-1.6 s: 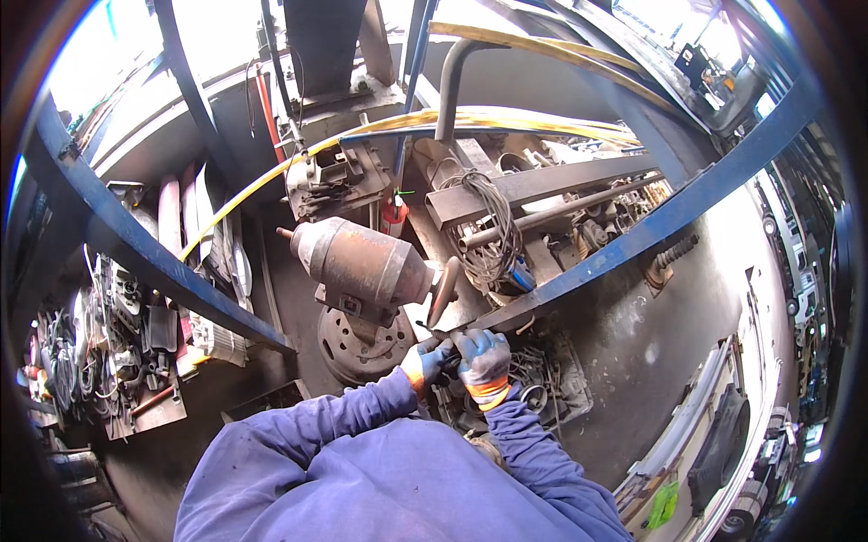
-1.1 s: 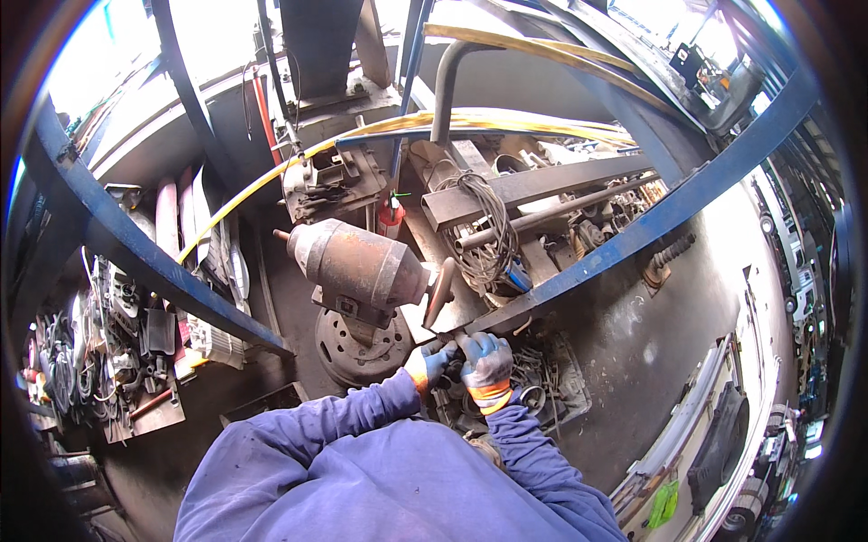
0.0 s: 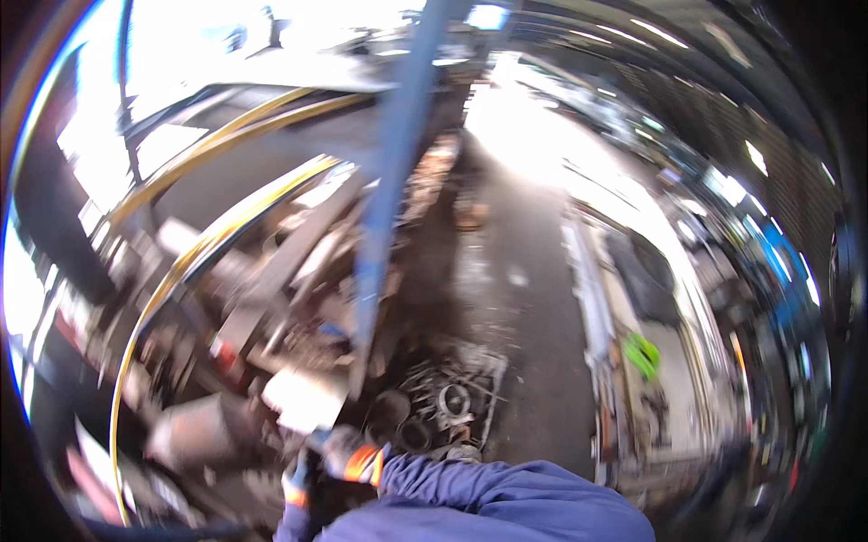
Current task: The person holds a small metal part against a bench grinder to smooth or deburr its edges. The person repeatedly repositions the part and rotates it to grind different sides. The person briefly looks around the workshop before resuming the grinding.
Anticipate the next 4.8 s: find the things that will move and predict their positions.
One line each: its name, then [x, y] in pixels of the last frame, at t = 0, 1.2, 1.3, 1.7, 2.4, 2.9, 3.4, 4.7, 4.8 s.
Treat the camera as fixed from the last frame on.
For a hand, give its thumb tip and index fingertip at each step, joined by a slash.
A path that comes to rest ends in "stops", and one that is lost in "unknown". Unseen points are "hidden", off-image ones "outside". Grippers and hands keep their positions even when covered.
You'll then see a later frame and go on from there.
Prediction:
rusty coil spring with hooked ends: [306, 440] [331, 463] [333, 462] [345, 463] [299, 430] [319, 441] [309, 438] stops
left hand: [308, 455]/[317, 450] [331, 484]/[324, 476] [334, 482]/[327, 481] [350, 488]/[339, 471] [318, 453]/[334, 450] [333, 448]/[353, 450] [324, 443]/[331, 440] [334, 451]/[336, 448] [331, 445]/[333, 440]
right hand: [321, 455]/[311, 442] [335, 440]/[333, 446] [335, 440]/[340, 444] [341, 457]/[345, 454] [310, 445]/[298, 431] [327, 450]/[321, 438] [318, 445]/[310, 432] [320, 448]/[308, 430] [319, 447]/[315, 431]

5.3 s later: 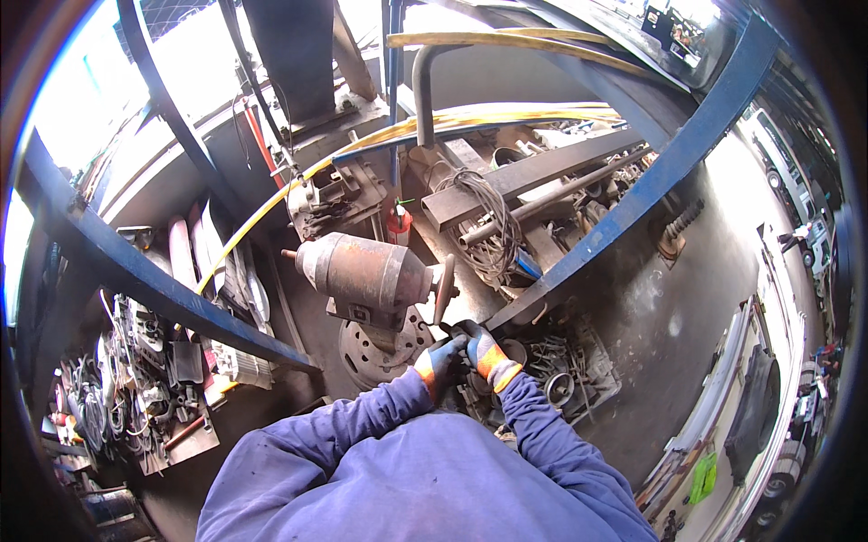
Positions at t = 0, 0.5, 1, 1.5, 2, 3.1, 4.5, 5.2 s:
rusty coil spring with hooked ends: [458, 333] [447, 330] [450, 331] [444, 340] [438, 348] [445, 356] [454, 329] [453, 333]
left hand: [466, 342]/[472, 350] [416, 324]/[423, 330] [412, 316]/[417, 322] [408, 326]/[412, 330] [407, 332]/[410, 339] [409, 347]/[417, 353] [450, 346]/[468, 344] [456, 373]/[461, 369]
right hand: [456, 331]/[451, 328] [452, 328]/[449, 337] [448, 326]/[444, 330] [451, 314]/[444, 316] [441, 347]/[443, 344] [451, 363]/[456, 353] [453, 333]/[466, 328] [455, 343]/[466, 336]

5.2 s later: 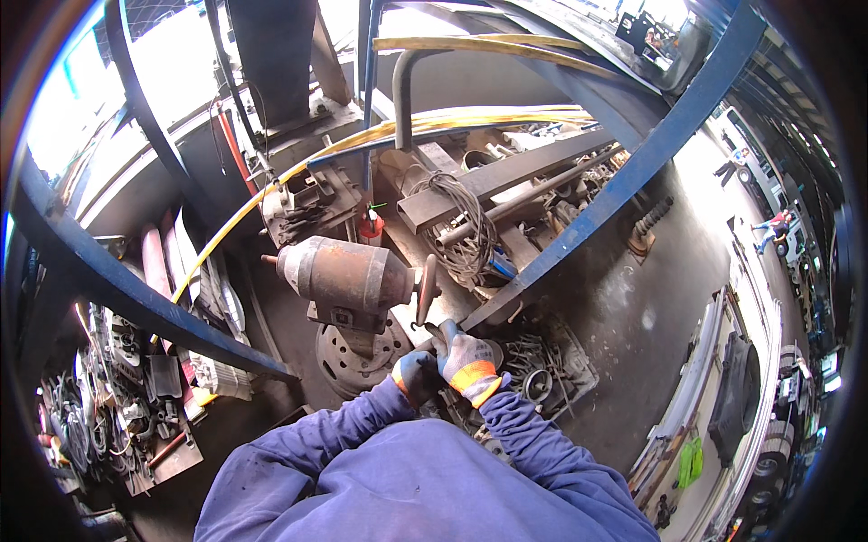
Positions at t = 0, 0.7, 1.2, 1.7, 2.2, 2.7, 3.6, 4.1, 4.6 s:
rusty coil spring with hooked ends: [435, 332] [437, 330] [436, 330] [436, 343] [432, 340] [424, 343] [421, 345] [422, 341] [429, 336]
left hand: [441, 372]/[445, 367] [447, 370]/[445, 369] [445, 365]/[450, 348] [436, 354]/[445, 356] [437, 355]/[441, 357] [427, 369]/[434, 365] [424, 375]/[430, 364] [428, 374]/[434, 363] [433, 358]/[438, 351]
right hand: [438, 342]/[448, 334] [437, 336]/[450, 328] [446, 336]/[452, 327] [431, 347]/[435, 345] [428, 351]/[431, 337] [421, 356]/[424, 340] [418, 359]/[429, 343] [423, 357]/[431, 341] [432, 353]/[431, 334]

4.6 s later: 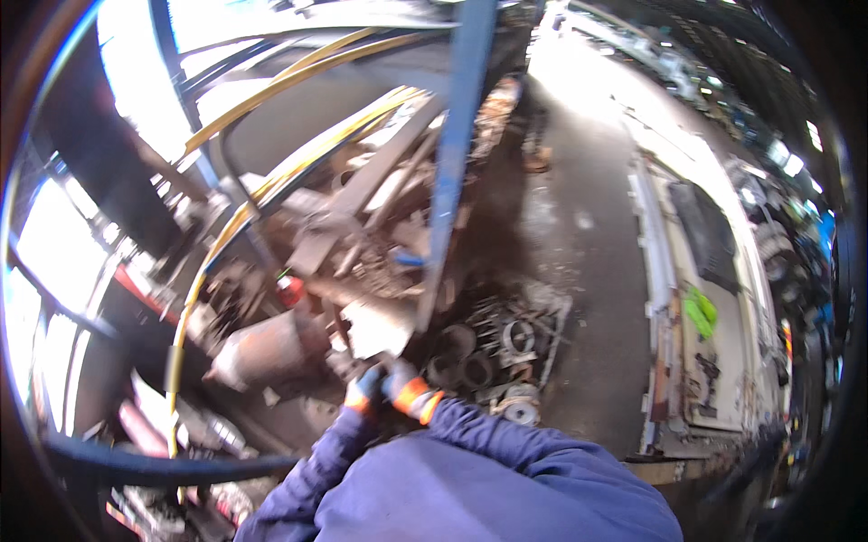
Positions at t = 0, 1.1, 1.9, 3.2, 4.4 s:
rusty coil spring with hooked ends: [372, 362] [381, 361] [399, 379] [371, 353] [372, 351]
left hand: [387, 378]/[388, 369] [388, 367]/[394, 360] [388, 385]/[397, 376] [352, 373]/[354, 377] [373, 360]/[379, 354]
right hand: [382, 374]/[372, 359] [389, 370]/[382, 359] [421, 377]/[397, 366] [375, 355]/[372, 346] [395, 350]/[374, 340]

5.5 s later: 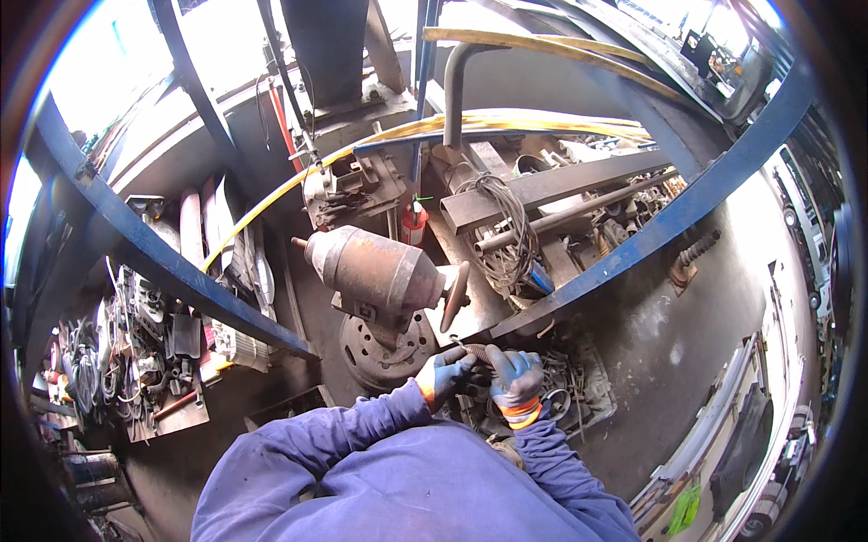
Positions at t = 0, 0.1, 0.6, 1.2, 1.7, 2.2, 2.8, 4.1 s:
rusty coil spring with hooked ends: [480, 352] [479, 357] [463, 357] [462, 351] [468, 351] [460, 358] [459, 346] [455, 376]
left hand: [471, 356]/[483, 355] [471, 362]/[485, 358] [456, 361]/[472, 357] [455, 353]/[467, 356] [465, 351]/[476, 358] [459, 358]/[471, 361] [457, 344]/[463, 346] [413, 367]/[416, 358]
right hand: [500, 367]/[492, 347] [499, 372]/[492, 353] [487, 375]/[476, 361] [483, 371]/[474, 355] [488, 369]/[480, 355] [481, 371]/[471, 357] [479, 353]/[471, 343] [479, 380]/[468, 369]

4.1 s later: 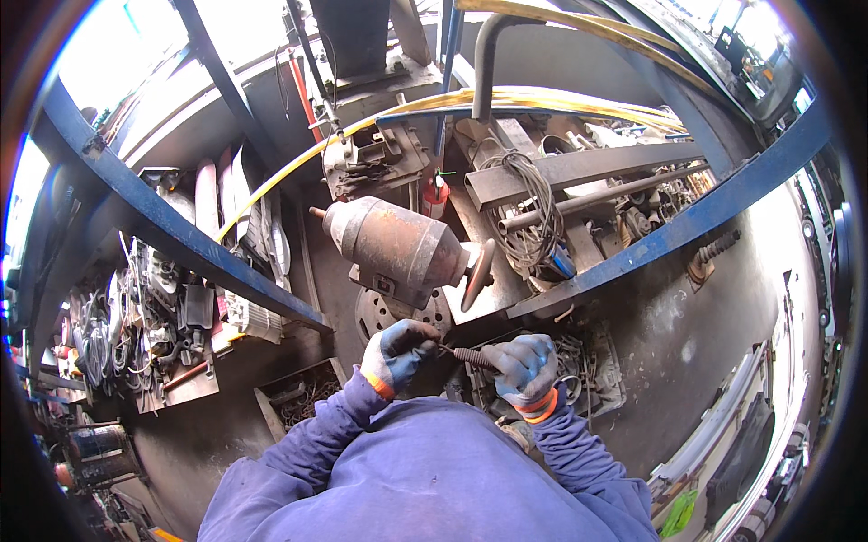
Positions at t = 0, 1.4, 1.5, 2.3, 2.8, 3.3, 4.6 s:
rusty coil spring with hooked ends: [475, 358] [479, 352] [480, 355] [485, 320] [486, 321] [489, 323] [486, 339]
left hand: [432, 346]/[435, 336] [437, 338]/[440, 329] [437, 341]/[439, 331] [448, 309]/[450, 305] [448, 308]/[450, 307] [451, 310]/[450, 307] [476, 348]/[487, 358]
right hand: [498, 364]/[489, 351] [499, 359]/[493, 346] [499, 362]/[494, 349] [490, 328]/[501, 321] [490, 327]/[504, 321] [494, 330]/[504, 323] [492, 350]/[491, 334]

